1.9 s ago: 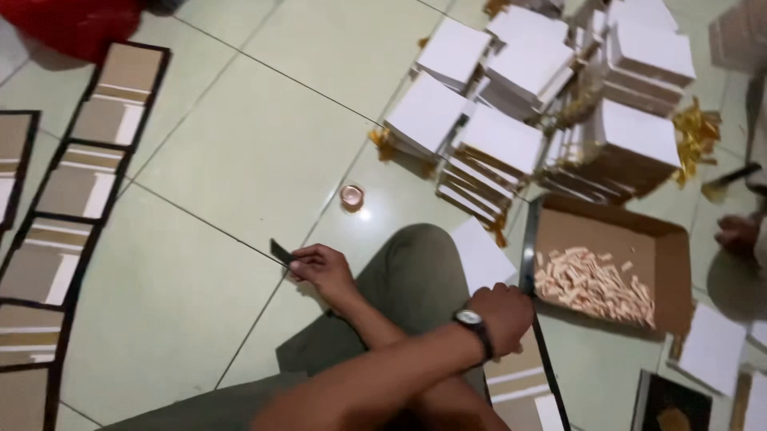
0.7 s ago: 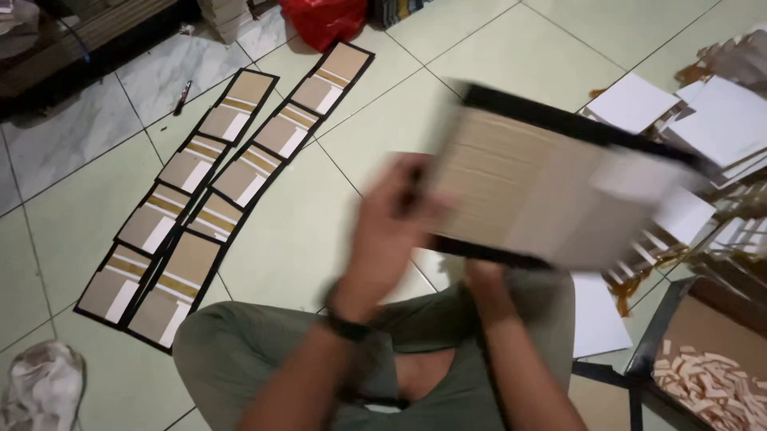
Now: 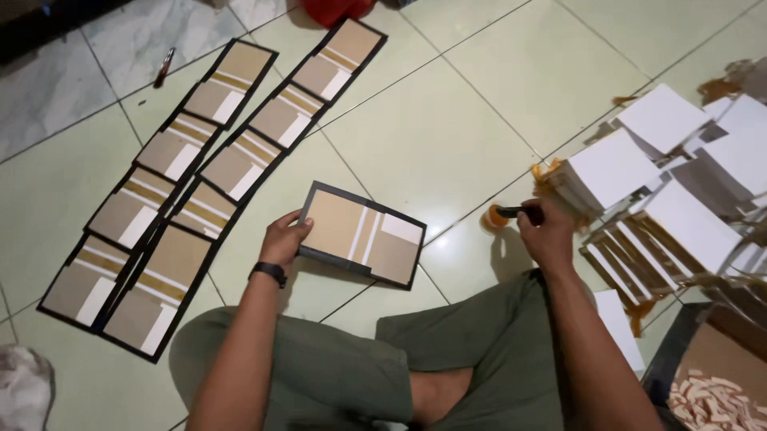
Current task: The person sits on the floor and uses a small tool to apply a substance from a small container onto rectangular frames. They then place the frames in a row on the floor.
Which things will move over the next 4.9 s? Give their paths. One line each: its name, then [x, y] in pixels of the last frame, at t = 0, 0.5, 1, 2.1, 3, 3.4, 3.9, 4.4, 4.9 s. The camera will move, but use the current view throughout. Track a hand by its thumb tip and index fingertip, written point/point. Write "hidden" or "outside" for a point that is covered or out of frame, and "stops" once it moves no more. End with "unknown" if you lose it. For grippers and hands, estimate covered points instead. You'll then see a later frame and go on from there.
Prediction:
black-edged cardboard cover frame: [363, 236] [366, 232] [383, 229] [377, 246] [383, 240] stops
small black glue spreader: [515, 212] [515, 212] [515, 212] [510, 215] [538, 199] [541, 199] [527, 208] [546, 198] [544, 195]
left hand: [308, 220]/[302, 211] [343, 188]/[365, 170] [395, 305]/[415, 269] [332, 301]/[331, 239] [332, 284]/[331, 237] stops
right hand: [518, 215]/[524, 203] [522, 214]/[525, 202] [517, 216]/[520, 205] [507, 220]/[511, 210] [561, 196]/[559, 191] [567, 195]/[560, 196] [545, 197]/[539, 214] [570, 192]/[556, 201] [561, 194]/[564, 191]

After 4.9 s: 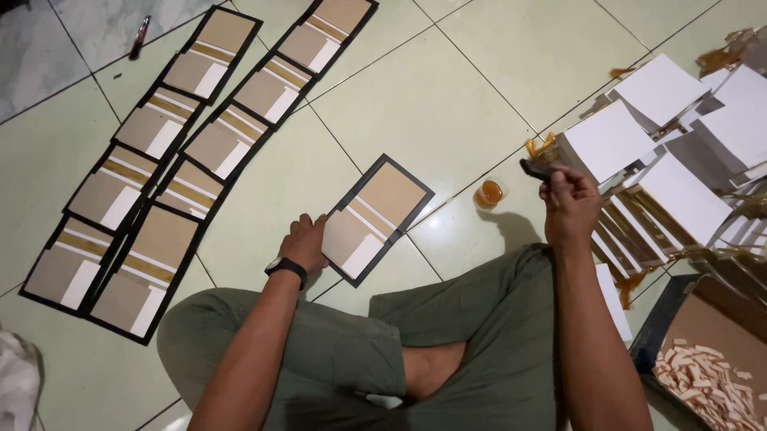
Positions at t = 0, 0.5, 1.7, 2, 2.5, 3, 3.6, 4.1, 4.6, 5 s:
small black glue spreader: [538, 171] [525, 182] [558, 161] [509, 197] [384, 213] [365, 201] [366, 201] [363, 200] [372, 211] [377, 211]
left hand: [325, 265]/[322, 218] [325, 265]/[322, 217] [330, 262]/[329, 214] [330, 264]/[329, 218] [331, 259]/[338, 215] [335, 237]/[344, 216] stops
right hand: [556, 170]/[558, 167] [535, 188]/[540, 174] [560, 177]/[568, 167] [519, 205]/[518, 202] [391, 219]/[391, 208] [372, 206]/[368, 200] [371, 206]/[368, 201] [368, 205]/[365, 198] [375, 216]/[373, 208] [380, 217]/[379, 213]

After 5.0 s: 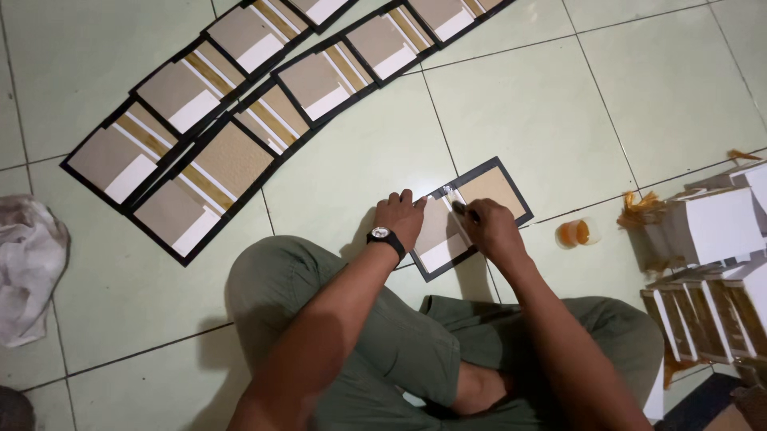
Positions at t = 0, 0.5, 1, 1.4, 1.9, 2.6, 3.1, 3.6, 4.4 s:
small black glue spreader: [465, 211] [467, 211] [476, 231] [475, 224] [556, 233] [599, 234] [641, 238] [728, 240] [615, 242]
left hand: [409, 221]/[422, 202] [410, 219]/[421, 203] [409, 220]/[421, 203] [408, 222]/[421, 203] [405, 223]/[422, 205] [401, 245]/[422, 201] [405, 245]/[424, 199] [401, 245]/[422, 198] [408, 246]/[427, 200]
right hand: [468, 218]/[466, 213] [470, 221]/[469, 215] [478, 241]/[478, 238] [479, 237]/[477, 233] [566, 240]/[565, 231] [599, 236]/[604, 229] [661, 239]/[664, 240] [743, 246]/[750, 242] [612, 256]/[620, 241]

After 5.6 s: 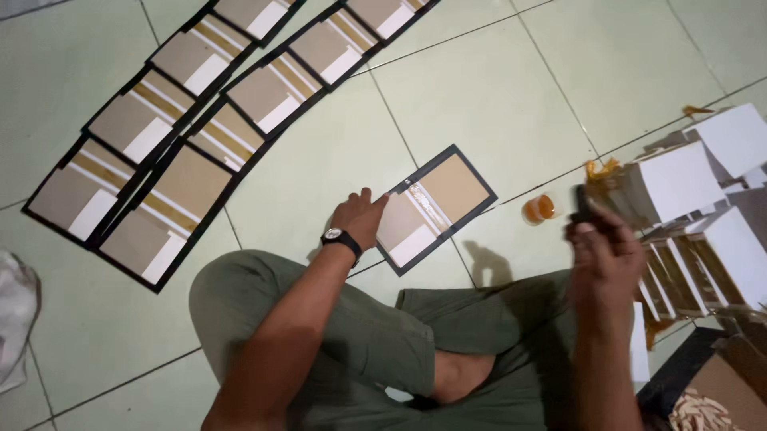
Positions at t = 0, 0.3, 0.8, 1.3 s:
small black glue spreader: [582, 206] [471, 211] [444, 210] [442, 220]
left hand: [369, 234]/[386, 196] [368, 230]/[385, 197] [372, 219]/[385, 200] [373, 218]/[386, 199]
right hand: [581, 227]/[594, 206] [481, 223]/[483, 212] [452, 213]/[454, 209] [448, 224]/[449, 218]

